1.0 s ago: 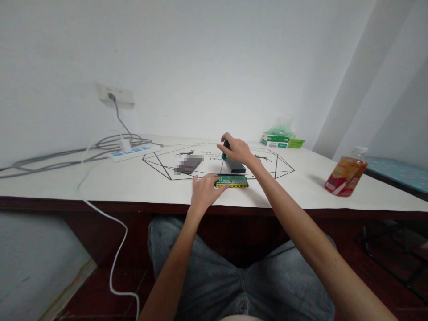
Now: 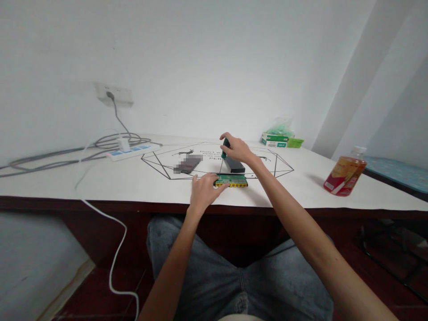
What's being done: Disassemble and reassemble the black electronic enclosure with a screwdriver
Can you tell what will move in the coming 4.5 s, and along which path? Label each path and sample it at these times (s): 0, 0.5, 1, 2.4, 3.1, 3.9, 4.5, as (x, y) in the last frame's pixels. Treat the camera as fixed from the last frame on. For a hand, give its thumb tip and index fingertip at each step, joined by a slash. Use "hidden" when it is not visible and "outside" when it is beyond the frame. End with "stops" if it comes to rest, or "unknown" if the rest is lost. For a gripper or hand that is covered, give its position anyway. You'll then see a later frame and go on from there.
right hand: (223, 147)/(221, 140) (219, 145)/(220, 140) (222, 145)/(220, 141) (219, 145)/(223, 145) (217, 148)/(220, 147) (222, 147)/(222, 147) (220, 149)/(226, 148)

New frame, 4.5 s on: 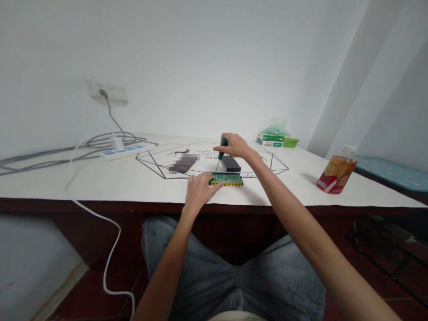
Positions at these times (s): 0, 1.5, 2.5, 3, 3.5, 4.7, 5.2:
green-handled screwdriver: (221, 153) (222, 154) (221, 153) (265, 156) (262, 171) (269, 175) (269, 175)
enclosure base with green circuit board and yellow ports: (226, 179) (226, 179) (226, 179) (226, 179) (228, 178) (242, 154) (259, 154)
left hand: (222, 181)/(217, 180) (222, 182)/(216, 180) (222, 182)/(216, 179) (222, 182)/(216, 169) (229, 183)/(227, 170) (233, 141)/(234, 151) (242, 165)/(230, 162)
right hand: (215, 148)/(221, 147) (219, 149)/(221, 147) (211, 148)/(223, 147) (262, 157)/(265, 157) (264, 173)/(263, 168) (244, 151)/(246, 163) (263, 151)/(259, 162)

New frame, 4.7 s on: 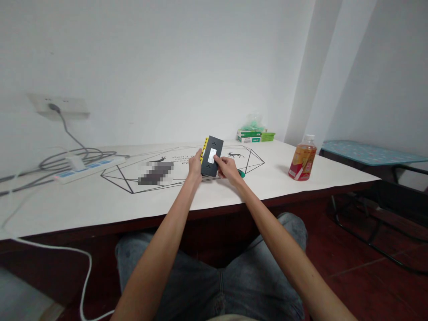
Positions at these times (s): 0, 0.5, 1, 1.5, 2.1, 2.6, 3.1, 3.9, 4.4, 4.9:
enclosure base with green circuit board and yellow ports: (211, 156) (230, 153) (225, 155) (215, 158) (213, 162) stops
black enclosure cover: hidden (210, 166) (201, 157) (201, 161) (205, 160) (205, 160) (206, 161) (207, 160) (210, 163) (211, 164)
left hand: (201, 144)/(205, 154) (218, 166)/(207, 165) (200, 154)/(201, 157) (200, 157)/(203, 158) (205, 163)/(209, 159) (205, 164)/(210, 161) (213, 164)/(213, 163) (209, 159)/(211, 160) stops
right hand: (213, 154)/(218, 164) (234, 150)/(232, 162) (230, 150)/(231, 162) (221, 157)/(224, 166) (218, 159)/(223, 168) (219, 160)/(224, 168) (217, 160)/(222, 169) stops

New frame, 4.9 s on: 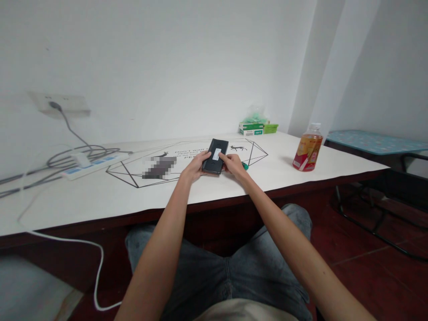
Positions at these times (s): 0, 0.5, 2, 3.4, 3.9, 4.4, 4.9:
green-handled screwdriver: (244, 166) (244, 166) hidden (246, 150) (252, 154) (250, 155) (247, 153)
enclosure base with green circuit board and yellow ports: (215, 156) (216, 157) (217, 162) (200, 173) stops
black enclosure cover: (214, 157) (215, 158) (217, 165) (200, 174) stops
left hand: (214, 153)/(215, 154) (215, 155)/(216, 154) (219, 161)/(222, 160) (224, 178)/(218, 168) (225, 176)/(218, 168) (226, 176)/(219, 168) (226, 170)/(222, 166)
right hand: (217, 152)/(223, 164) (218, 156)/(225, 169) (227, 146)/(228, 155) (250, 147)/(254, 152) (255, 144)/(259, 151) (252, 145)/(256, 151) (252, 142)/(254, 150)

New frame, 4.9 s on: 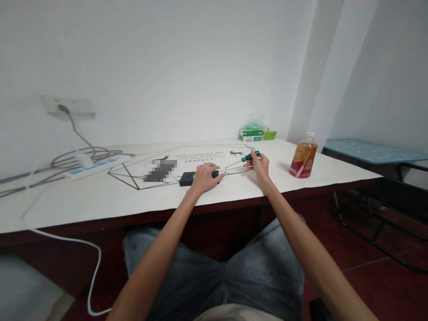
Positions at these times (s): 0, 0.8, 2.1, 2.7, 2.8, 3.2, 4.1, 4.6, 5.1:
green-handled screwdriver: (245, 159) (239, 160) (245, 159) (242, 159) (242, 159) (242, 159) (242, 168) stops
left hand: (225, 174)/(221, 171) (220, 172)/(222, 173) (224, 178)/(217, 168) (223, 175)/(217, 165) (223, 175)/(217, 165) (224, 176)/(217, 166) (225, 183)/(219, 174) stops
right hand: (251, 148)/(253, 156) (244, 150)/(247, 157) (251, 150)/(253, 156) (248, 151)/(252, 156) (248, 151)/(251, 156) (248, 152)/(251, 156) (245, 161)/(250, 166) (242, 164)/(249, 168) (243, 165)/(249, 169)

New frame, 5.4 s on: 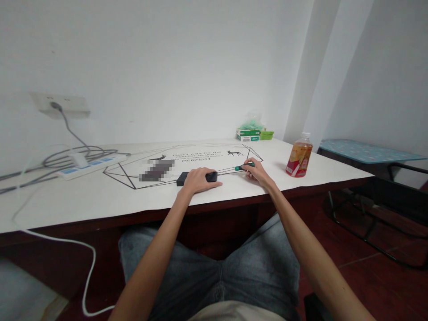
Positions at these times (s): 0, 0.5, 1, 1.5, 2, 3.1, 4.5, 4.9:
right hand: (239, 164)/(245, 166) (239, 166)/(245, 167) (240, 165)/(246, 169) (240, 164)/(247, 171) (240, 164)/(247, 173) (239, 167)/(246, 171) (243, 162)/(248, 172) (249, 164)/(251, 170)

